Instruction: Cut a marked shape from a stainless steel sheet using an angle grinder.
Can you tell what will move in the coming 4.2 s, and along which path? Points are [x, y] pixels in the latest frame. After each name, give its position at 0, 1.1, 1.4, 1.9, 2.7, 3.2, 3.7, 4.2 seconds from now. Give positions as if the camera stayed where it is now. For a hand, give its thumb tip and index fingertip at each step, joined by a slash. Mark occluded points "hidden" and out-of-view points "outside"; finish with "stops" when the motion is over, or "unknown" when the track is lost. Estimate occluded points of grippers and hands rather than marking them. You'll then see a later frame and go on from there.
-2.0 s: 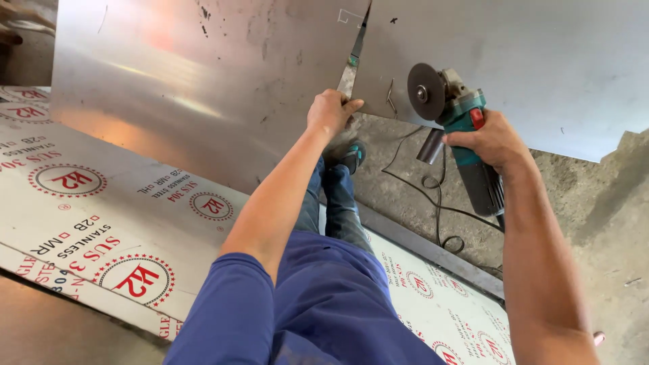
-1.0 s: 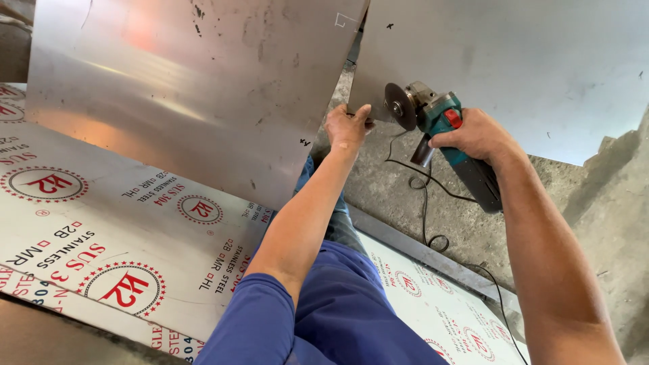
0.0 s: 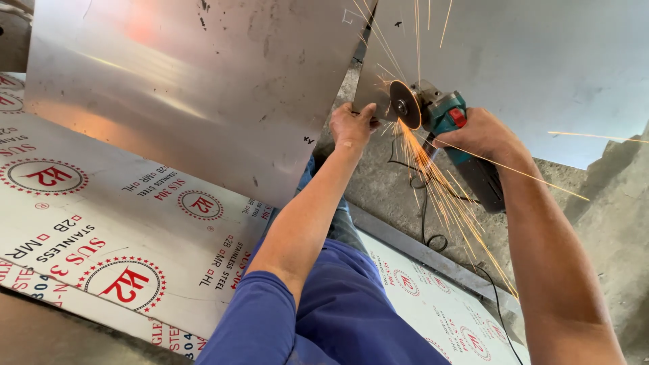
teal angle grinder: [453, 137] [469, 146] [466, 142] [456, 136] [457, 145] [460, 137] stops
left hand: [374, 105]/[369, 112] [358, 121]/[358, 129] [364, 130]/[360, 138] [362, 134]/[360, 143] [374, 138]/[371, 146] [376, 136]/[373, 146] [377, 131]/[377, 141] [378, 130]/[378, 140]

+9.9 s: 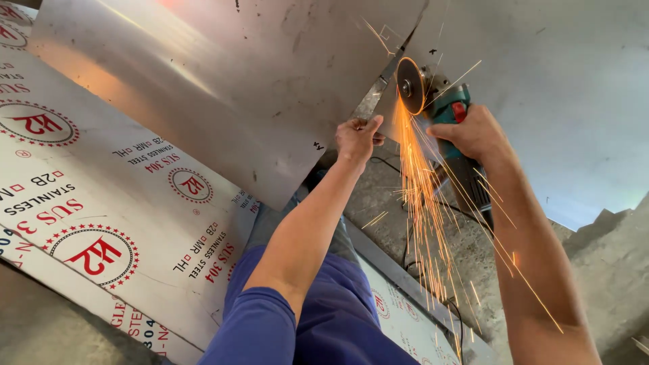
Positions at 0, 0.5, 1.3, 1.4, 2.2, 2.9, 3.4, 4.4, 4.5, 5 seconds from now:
teal angle grinder: [453, 127] [456, 127] [455, 129] [455, 129] [457, 129] [542, 118] [551, 104] [550, 122] stops
left hand: [379, 115]/[377, 127] [382, 116]/[379, 127] [381, 116]/[378, 126] [382, 117]/[380, 127] [382, 117]/[379, 126] [388, 107]/[384, 118] [406, 115]/[400, 131] [423, 120]/[419, 125] stops
right hand: [432, 132]/[454, 133] [433, 131]/[448, 132] [434, 133]/[448, 134] [434, 133]/[447, 134] [436, 133]/[452, 131] [518, 118]/[528, 111] [531, 116]/[540, 110] [530, 136]/[540, 124] stops

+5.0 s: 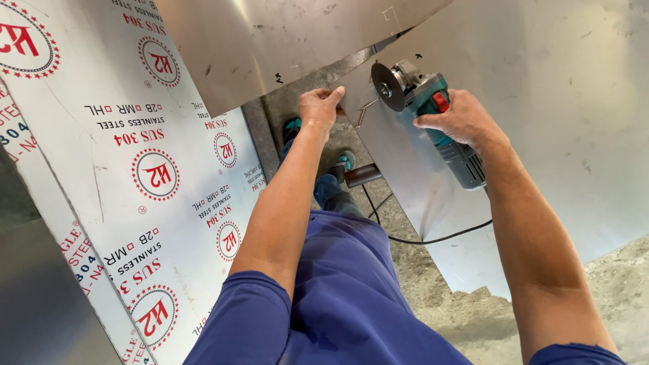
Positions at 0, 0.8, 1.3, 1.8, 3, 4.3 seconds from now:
left hand: [342, 88]/[337, 93] [343, 88]/[339, 93] [344, 89]/[338, 95] [348, 90]/[341, 96] [350, 91]/[342, 99] [350, 99]/[342, 107]

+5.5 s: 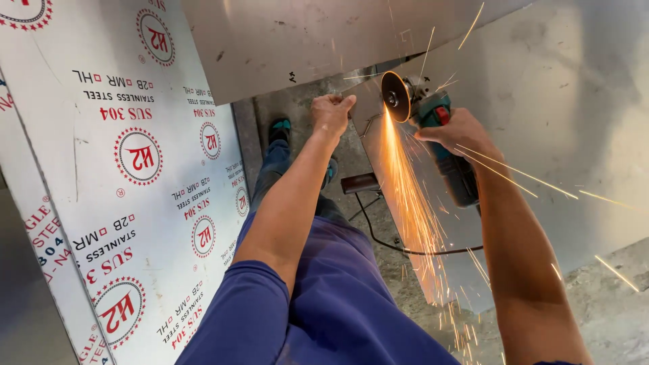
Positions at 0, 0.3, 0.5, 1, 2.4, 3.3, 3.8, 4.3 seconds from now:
teal angle grinder: [437, 131] [439, 129] [439, 133] [440, 133] [451, 131] stops
right hand: [422, 139]/[432, 135] [421, 136]/[430, 139] [423, 141]/[432, 139] [423, 141]/[433, 137] [434, 138]/[446, 137] stops

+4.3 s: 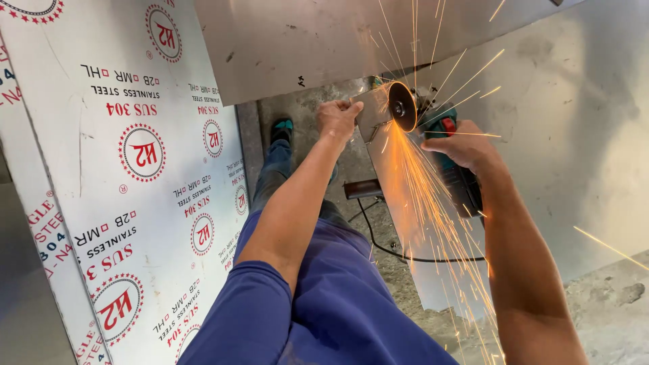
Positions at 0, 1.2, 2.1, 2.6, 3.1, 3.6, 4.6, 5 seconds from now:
teal angle grinder: [443, 141] [441, 120] [440, 116] stops
left hand: [360, 105]/[353, 112] [350, 113]/[341, 116] [351, 116]/[341, 123] [352, 117]/[341, 126] [352, 119]/[342, 125] [354, 119]/[344, 126] stops
right hand: [426, 148]/[437, 145] [427, 126]/[437, 126] [424, 125]/[437, 125] [426, 120]/[437, 119] [425, 124]/[436, 123] [424, 124]/[434, 121] [425, 127]/[437, 126] [423, 123]/[434, 121]

